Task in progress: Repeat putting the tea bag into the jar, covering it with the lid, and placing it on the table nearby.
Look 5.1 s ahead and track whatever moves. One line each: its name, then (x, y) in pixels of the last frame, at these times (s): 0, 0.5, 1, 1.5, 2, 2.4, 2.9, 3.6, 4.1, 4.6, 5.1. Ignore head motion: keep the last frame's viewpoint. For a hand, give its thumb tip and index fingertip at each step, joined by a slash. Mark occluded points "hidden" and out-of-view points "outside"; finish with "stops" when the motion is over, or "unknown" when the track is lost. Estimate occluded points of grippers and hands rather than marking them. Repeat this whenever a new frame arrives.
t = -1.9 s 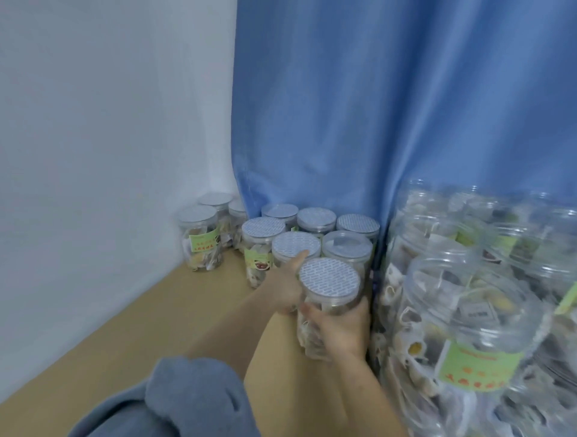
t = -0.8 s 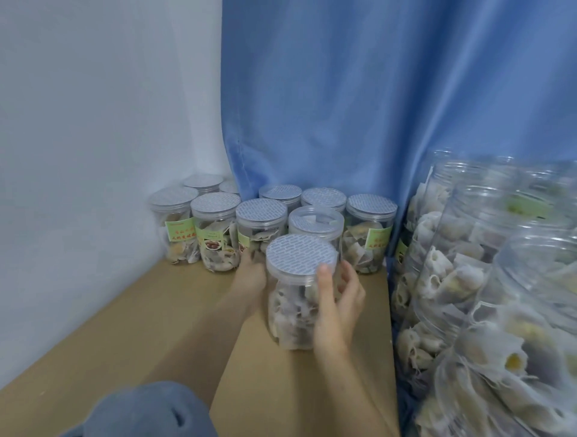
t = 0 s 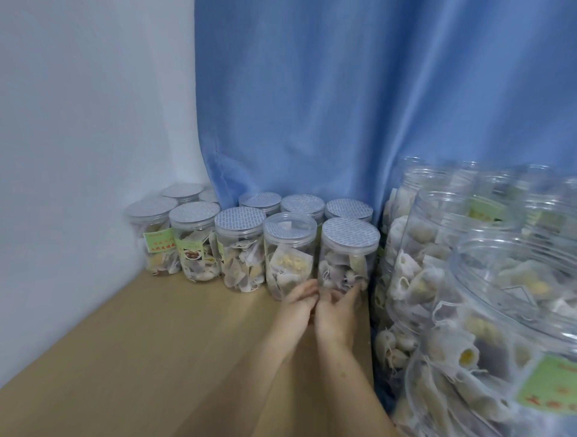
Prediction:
clear tea jar with patterned lid: (347, 258) (340, 267) (340, 267) hidden hidden hidden hidden hidden hidden hidden hidden
left hand: (315, 299)/(321, 281) (304, 319)/(316, 302) outside unknown
right hand: (327, 288)/(364, 278) (322, 295)/(321, 285) outside unknown

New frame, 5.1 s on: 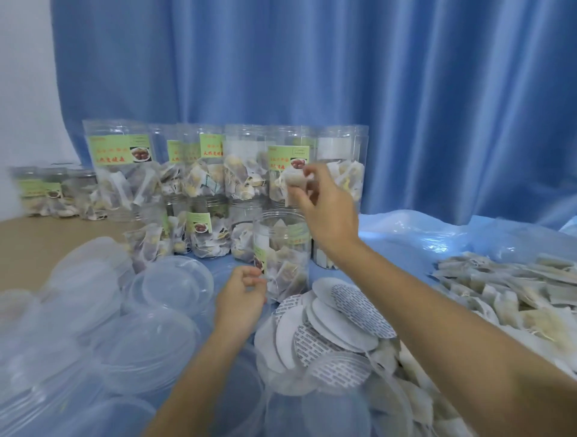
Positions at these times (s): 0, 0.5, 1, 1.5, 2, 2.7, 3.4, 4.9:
clear plastic lid: hidden hidden (242, 263) (256, 266) (258, 272) (277, 261) (291, 213) (315, 243)
round white seal liner: (363, 310) (358, 308) (353, 302) (294, 238) (253, 274) (269, 264) (278, 213) (318, 245)
left hand: (260, 278)/(262, 272) (274, 301)/(264, 288) (234, 260)/(236, 260) (222, 245)/(259, 251) (222, 244)/(263, 252) (241, 230)/(257, 239) (243, 251)/(252, 258) (242, 251)/(262, 255)
right hand: (291, 184)/(298, 177) (318, 296)/(338, 289) (350, 286)/(359, 305) (314, 200)/(300, 226) (235, 264)/(232, 250) (256, 318)/(256, 223) (254, 229)/(254, 203) (323, 281)/(299, 218)

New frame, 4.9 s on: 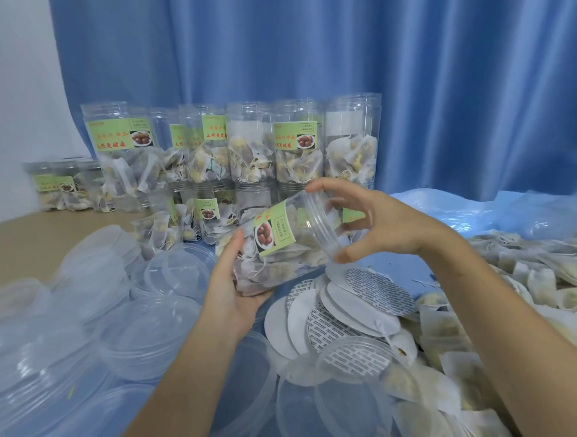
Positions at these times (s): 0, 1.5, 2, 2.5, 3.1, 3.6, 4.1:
clear green-labelled tea jar: (284, 245) (236, 186) (28, 232) (8, 300) (22, 195) stops
clear plastic lid: (326, 225) (234, 136) (32, 163) outside (12, 170) stops
round white seal liner: (328, 224) (178, 111) outside outside hidden hidden hidden
left hand: (246, 232)/(267, 236) (233, 214)/(214, 179) outside outside outside (97, 214)/(97, 188) (60, 177)/(69, 171)
right hand: (333, 260)/(306, 194) (160, 188)/(231, 66) outside outside outside (88, 204)/(80, 171) (108, 187)/(123, 143)

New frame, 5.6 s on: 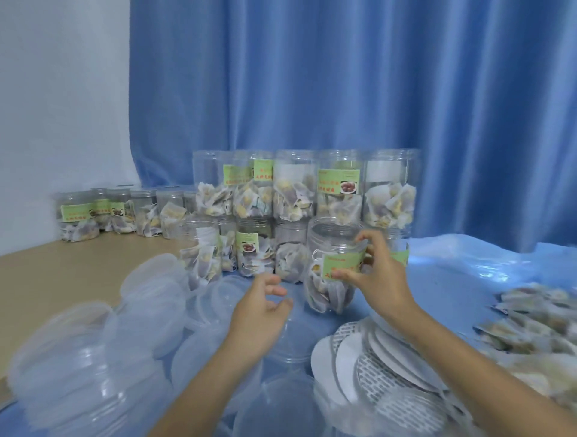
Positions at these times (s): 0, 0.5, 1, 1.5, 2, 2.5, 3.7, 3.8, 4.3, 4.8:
clear green-labelled tea jar: (334, 267) (323, 274) (320, 276) (324, 274) (325, 274) (326, 277) (326, 277) (326, 277) (326, 277) (325, 271)
clear plastic lid: hidden hidden hidden hidden hidden (277, 303) (350, 274) (341, 268) (340, 284) (317, 227)
round white seal liner: hidden (426, 341) (426, 341) (426, 341) (426, 341) (427, 351) (344, 268) (340, 268) (342, 283) (315, 224)
left hand: (288, 296)/(283, 280) (345, 290)/(311, 270) (330, 302)/(293, 272) (331, 302)/(300, 280) (334, 313)/(305, 295) (314, 334)/(288, 316) (333, 245)/(335, 245) (335, 258)/(328, 251) (322, 260)/(321, 263) (308, 275)/(310, 284)
right hand: (329, 273)/(351, 244) (383, 303)/(377, 284) (472, 345)/(478, 344) (387, 239)/(399, 220) (366, 284)/(374, 274) (390, 354)/(399, 343) (356, 262)/(376, 216) (354, 260)/(361, 229) (343, 270)/(337, 243) (292, 237)/(301, 214)

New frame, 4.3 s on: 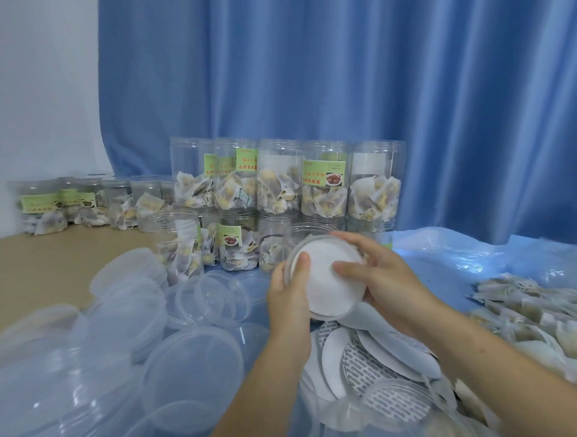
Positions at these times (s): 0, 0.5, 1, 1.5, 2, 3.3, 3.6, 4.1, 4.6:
clear green-labelled tea jar: (307, 232) (309, 264) (316, 272) (302, 262) (318, 272) (321, 232) (284, 184) (56, 218) (3, 311)
clear plastic lid: (326, 278) (312, 218) (318, 235) (330, 226) (353, 259) (327, 195) (293, 156) (84, 173) (19, 245)
round white seal liner: (328, 277) (300, 217) (317, 233) (352, 226) (379, 260) (353, 192) (311, 141) outside outside
left hand: (307, 253)/(306, 257) (293, 269)/(295, 278) (295, 278)/(296, 287) (273, 258)/(285, 259) (283, 263)/(296, 267) (290, 254)/(279, 245) (335, 226)/(259, 178) outside outside
right hand: (330, 263)/(324, 236) (277, 230)/(286, 206) (302, 266)/(302, 222) (355, 238)/(350, 214) (385, 308)/(361, 229) (352, 235)/(368, 174) (296, 194)/(327, 124) outside outside

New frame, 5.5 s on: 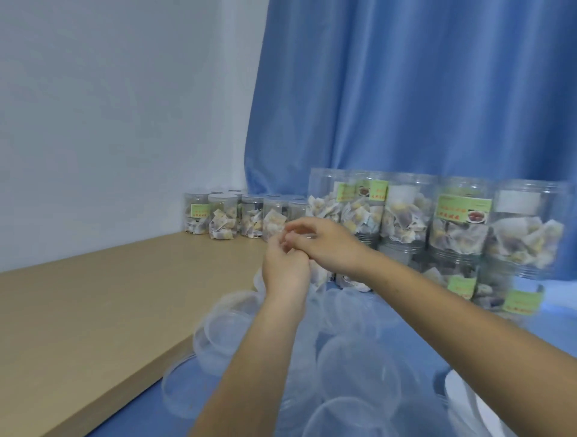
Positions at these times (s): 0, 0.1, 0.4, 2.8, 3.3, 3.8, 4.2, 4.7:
clear open tea jar with white label: (314, 258) (314, 258) (314, 258) (447, 307) (445, 301) (450, 304) (463, 305) (463, 305)
white tea bag: hidden hidden hidden hidden (533, 293) (472, 320) hidden hidden
round white seal liner: outside outside outside outside outside outside (543, 383) (541, 364)
left hand: (299, 244)/(299, 228) (334, 244)/(333, 228) (358, 250)/(354, 239) (460, 348)/(425, 309) (447, 341)/(418, 330) (448, 348)/(427, 345) (440, 338)/(428, 343) (476, 350)/(462, 381)
right hand: (284, 234)/(277, 227) (320, 230)/(313, 225) (371, 246)/(364, 234) unknown

